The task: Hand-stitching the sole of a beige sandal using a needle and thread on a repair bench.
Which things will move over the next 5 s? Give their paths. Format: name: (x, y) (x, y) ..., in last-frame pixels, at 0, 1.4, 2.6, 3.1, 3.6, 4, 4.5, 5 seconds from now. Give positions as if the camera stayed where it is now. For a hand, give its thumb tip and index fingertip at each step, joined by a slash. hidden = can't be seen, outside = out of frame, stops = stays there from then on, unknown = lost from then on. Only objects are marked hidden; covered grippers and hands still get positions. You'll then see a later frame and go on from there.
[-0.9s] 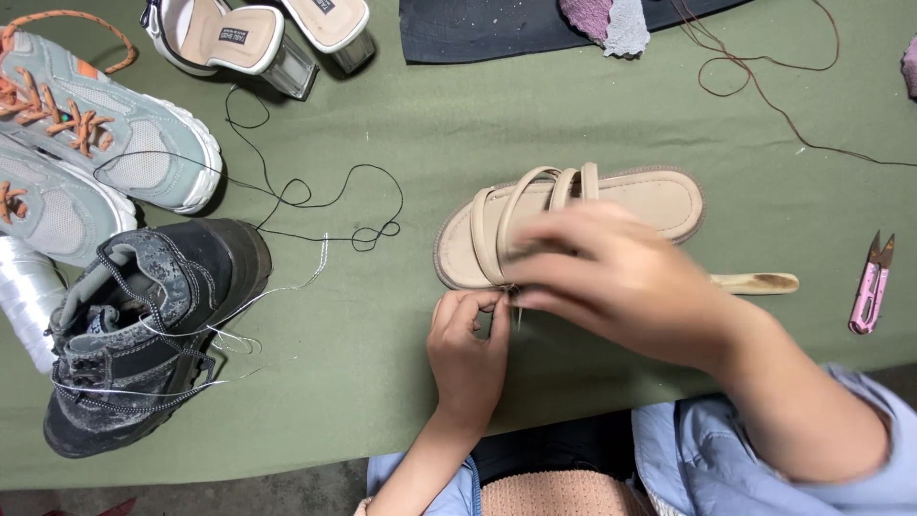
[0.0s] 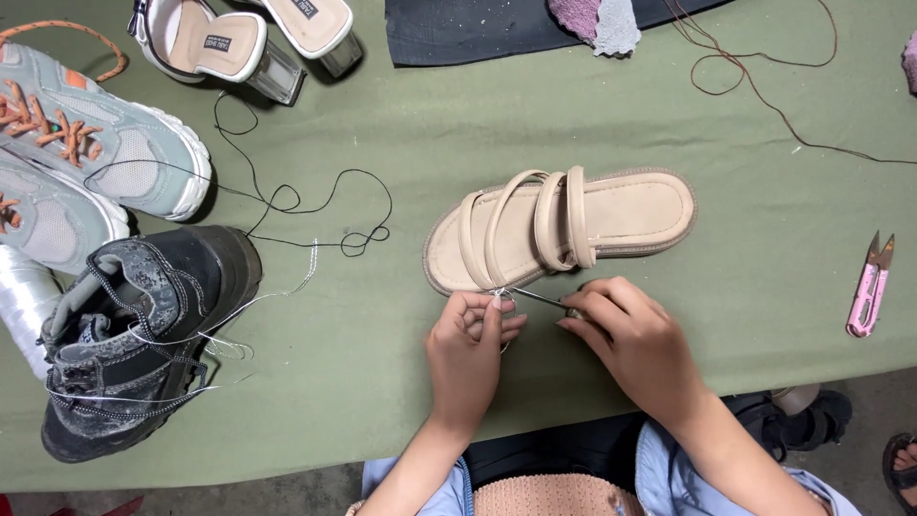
right hand: (566, 317)/(569, 304) (555, 308)/(553, 299) (552, 310)/(552, 299) (549, 310)/(547, 298) (543, 312)/(541, 300) (555, 307)/(552, 298) stops

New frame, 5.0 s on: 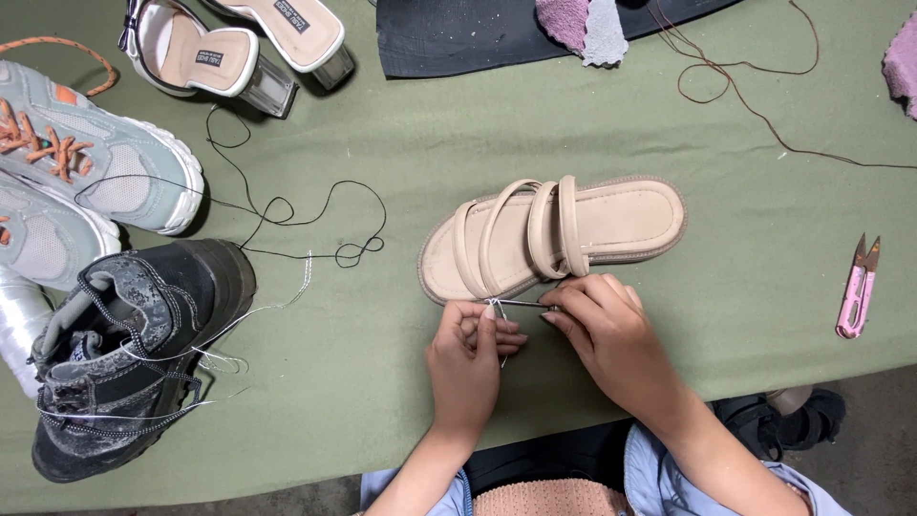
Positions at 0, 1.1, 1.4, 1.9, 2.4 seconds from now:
right hand: (552, 313)/(545, 305) (516, 329)/(522, 314) (505, 324)/(521, 316) (520, 327)/(519, 329) (505, 310)/(502, 317)

